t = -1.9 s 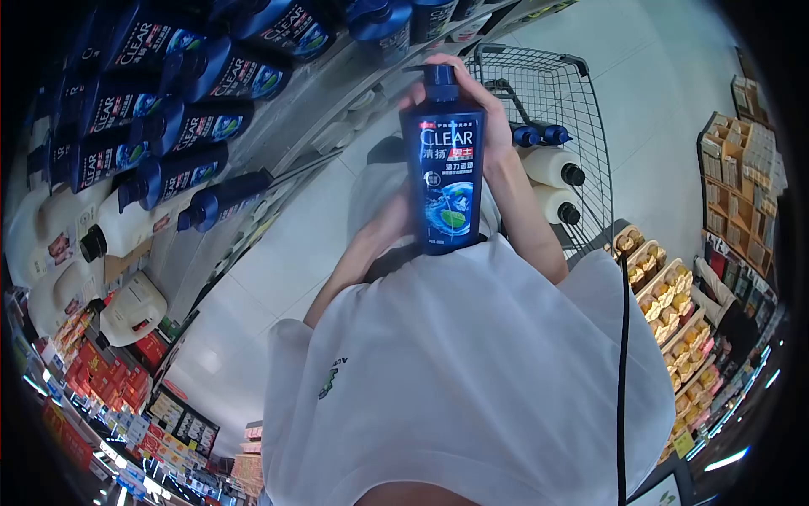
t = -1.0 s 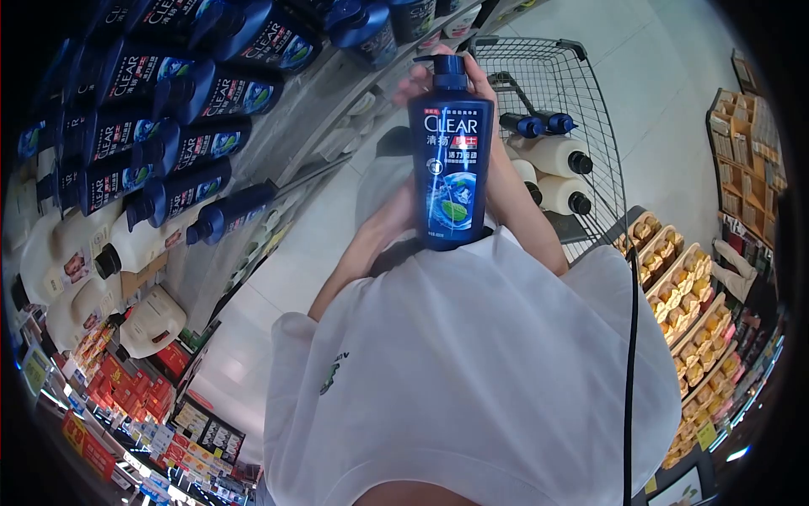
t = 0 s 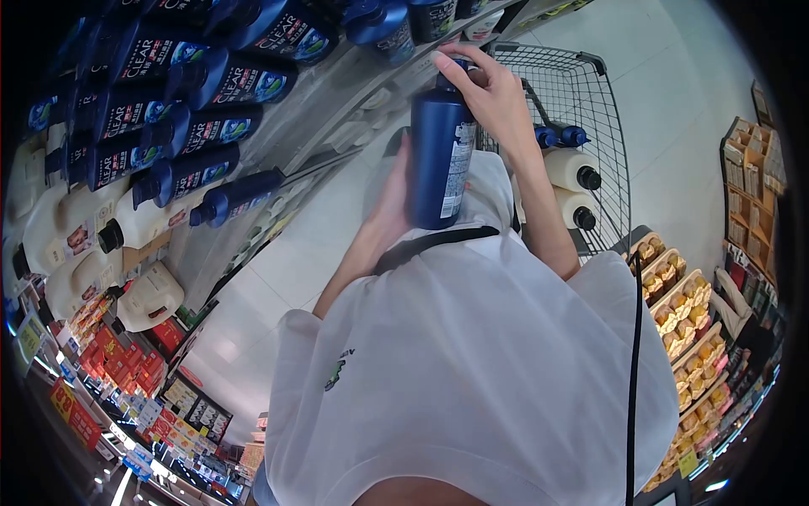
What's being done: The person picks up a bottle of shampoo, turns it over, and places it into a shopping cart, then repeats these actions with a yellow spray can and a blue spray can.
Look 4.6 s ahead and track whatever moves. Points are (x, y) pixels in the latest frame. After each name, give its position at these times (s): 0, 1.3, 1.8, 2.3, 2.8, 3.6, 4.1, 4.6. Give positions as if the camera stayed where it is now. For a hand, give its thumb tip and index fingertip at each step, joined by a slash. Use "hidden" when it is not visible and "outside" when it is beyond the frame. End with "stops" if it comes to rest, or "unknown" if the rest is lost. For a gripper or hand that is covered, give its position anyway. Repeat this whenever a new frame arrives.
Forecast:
blue CLEAR shampoo bottle with mint label: (444, 152) (441, 144) (436, 136) (450, 135) (437, 127) (416, 133) (413, 139) (415, 145)
left hand: (403, 130)/(456, 142) (405, 116)/(461, 138) (412, 115)/(461, 139) (395, 119)/(456, 139) (386, 164)/(366, 107) (376, 172)/(339, 121) (374, 165)/(326, 111) (409, 186)/(341, 105)
right hand: (442, 61)/(445, 55) (453, 48)/(442, 48) (452, 44)/(449, 30) (475, 49)/(470, 44) (519, 81)/(520, 75) (502, 97)/(509, 93) (506, 140)/(503, 127) (489, 182)/(468, 155)

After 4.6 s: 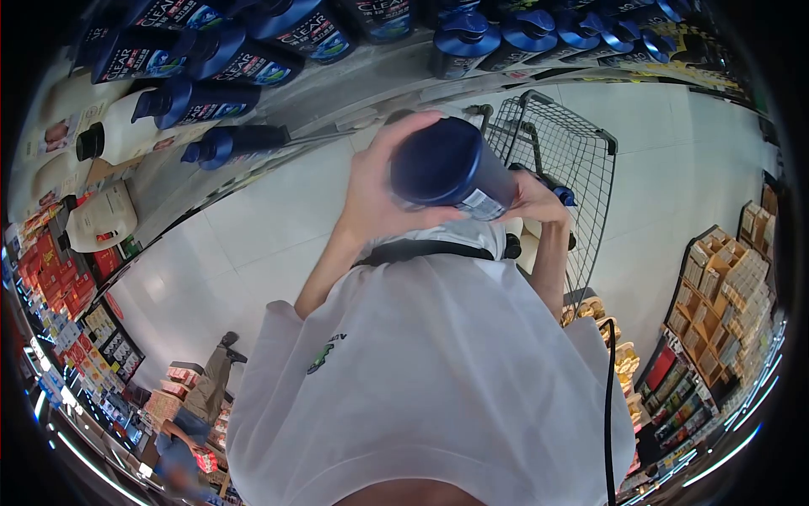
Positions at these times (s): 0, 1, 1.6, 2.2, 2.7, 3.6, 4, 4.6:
blue CLEAR shampoo bottle with mint label: (455, 171) (471, 178) (514, 165) (535, 173) (517, 177) (515, 171) (503, 173) (503, 173)
wire shopping cart: (550, 196) (550, 196) (550, 196) (550, 196) (550, 196) (550, 196) (545, 203) (539, 215)
left hand: (457, 216)/(430, 116) (475, 220)/(491, 160) (505, 170)/(500, 118) (446, 133)/(449, 134) (346, 114)/(343, 105) (387, 132)/(358, 91) (383, 137)/(359, 89) (364, 136)/(360, 89)
right hand: (494, 222)/(483, 190) (444, 183)/(440, 160) (518, 237)/(515, 207) (540, 187)/(546, 197) (515, 176)/(520, 181) (521, 160)/(517, 162) (497, 168)/(516, 163) (487, 191)/(502, 186)

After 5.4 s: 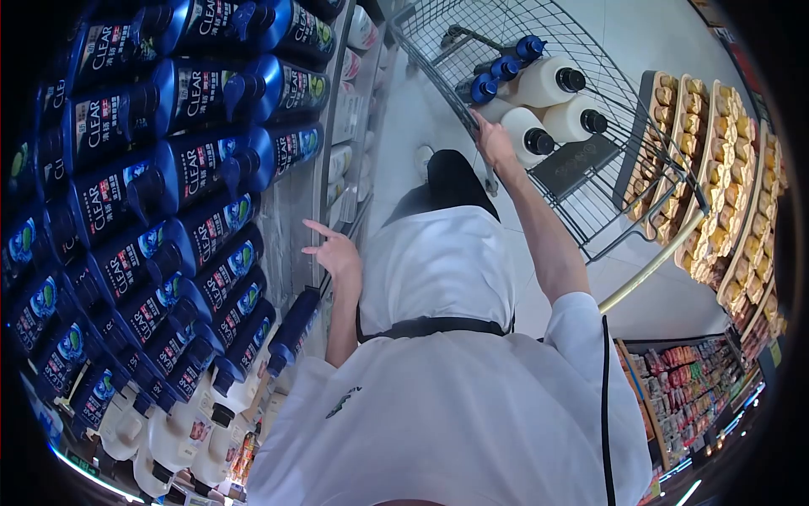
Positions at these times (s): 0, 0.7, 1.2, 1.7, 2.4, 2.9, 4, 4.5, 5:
blue CLEAR shampoo bottle with lime label: (284, 89) (284, 89) (284, 89) (284, 89) (284, 89) (284, 89) (284, 89) (272, 100) (333, 83)
wire shopping cart: (537, 104) (541, 79) (548, 61) (552, 29) outside outside outside stops
left hand: (334, 242)/(303, 221) (337, 243)/(303, 223) (347, 240)/(299, 227) (351, 238)/(299, 230) (360, 231)/(301, 229) (357, 218)/(300, 230) (355, 213)/(301, 231) (357, 167)/(344, 178) (341, 120)/(350, 115)
right hand: (477, 130)/(473, 110) (483, 104)/(478, 76) (485, 86)/(482, 61) (485, 60)/(485, 33) (488, 23)/(494, 10) (495, 7)/(494, 17) (470, 31)/(491, 20) (233, 98)/(205, 98) (293, 23)/(246, 19)

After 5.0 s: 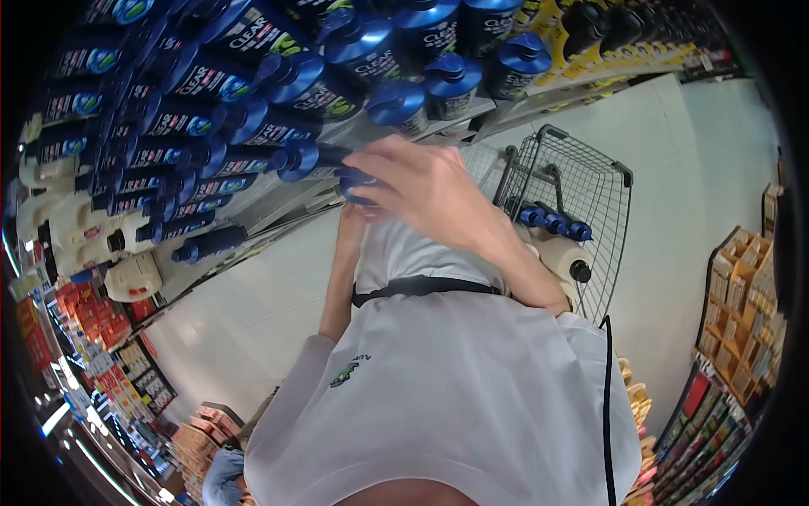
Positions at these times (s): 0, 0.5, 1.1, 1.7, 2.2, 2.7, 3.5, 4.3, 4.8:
blue CLEAR shampoo bottle with lime label: (373, 190) (470, 193) (499, 208) (487, 211) (489, 229) (487, 230) (493, 214) (486, 202) (484, 218)
left hand: (361, 194)/(371, 190) (458, 160)/(513, 201) (484, 159)/(533, 208) (467, 161)/(518, 204) (467, 181)/(515, 217) (468, 189)/(516, 229) (494, 190)/(535, 250) (479, 175)/(531, 229) (418, 239)/(458, 235)
right hand: (371, 193)/(360, 162) (538, 107)/(532, 97) (607, 137)/(575, 106) (579, 126)/(543, 97) (575, 147)/(539, 120) (574, 153)/(540, 130) (607, 166)/(602, 137) (594, 158)/(582, 140) (553, 160)/(547, 154)

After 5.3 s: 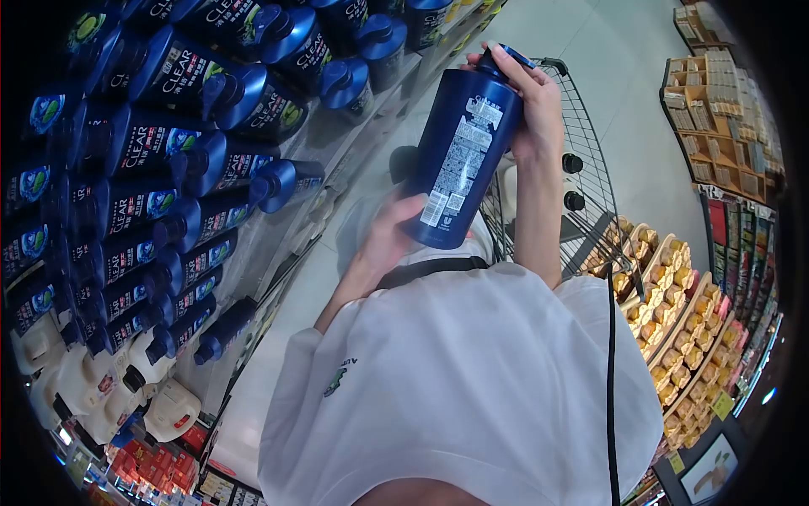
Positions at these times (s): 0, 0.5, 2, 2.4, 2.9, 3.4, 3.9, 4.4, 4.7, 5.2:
blue CLEAR shampoo bottle with lime label: (463, 152) (483, 162) (455, 166) (433, 168) (459, 186) (469, 169) (491, 125) (553, 99) (536, 107) (535, 112)
left hand: (420, 200)/(448, 180) (440, 195)/(464, 182) (412, 191)/(378, 119) (409, 203)/(366, 110) (464, 239)/(419, 130) (472, 203)/(457, 126) (517, 123)/(501, 75) (533, 112)/(517, 101) (503, 161)/(502, 152) (505, 158)/(502, 156)
right hand: (496, 52)/(486, 52) (531, 71)/(522, 71) (540, 169)/(543, 154) (511, 205)/(506, 173) (472, 190)/(461, 169) (445, 174)/(437, 150) (507, 165)/(503, 154) (577, 112)/(577, 119) (541, 109)/(552, 110) (543, 115)/(552, 109)

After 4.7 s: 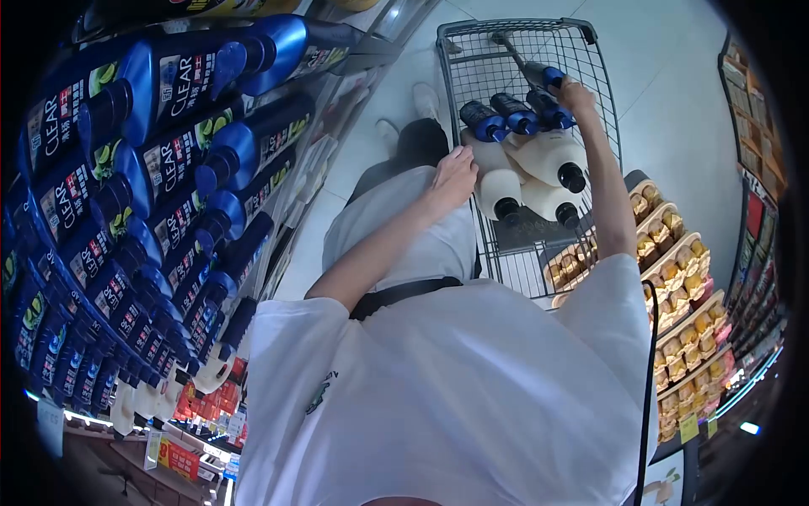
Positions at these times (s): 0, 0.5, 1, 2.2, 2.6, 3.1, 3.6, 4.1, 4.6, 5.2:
blue CLEAR shampoo bottle with lime label: (546, 80) (543, 86) (538, 98) stops
blue CLEAR shampoo bottle with lime label: (243, 205) (243, 205) (243, 205) (272, 338) (276, 326) (281, 331) (280, 332) (286, 323) (268, 346) (249, 344)
left hand: (472, 180)/(473, 167) (476, 177)/(474, 171) (369, 179)/(367, 160) (262, 306)/(306, 302) (263, 301)/(301, 291) (263, 316)/(309, 310) (269, 323)/(297, 327) (269, 305)/(312, 304) (254, 329)/(279, 334) (261, 345)/(300, 344)
right hand: (550, 86)/(567, 85) (553, 95)/(567, 86) (291, 232)/(278, 222) (193, 361)/(183, 340) (181, 339)/(182, 320) (190, 317)/(180, 325) (194, 300)/(185, 319) (196, 300)/(188, 317) (177, 339)/(175, 334) (166, 336)/(167, 320)

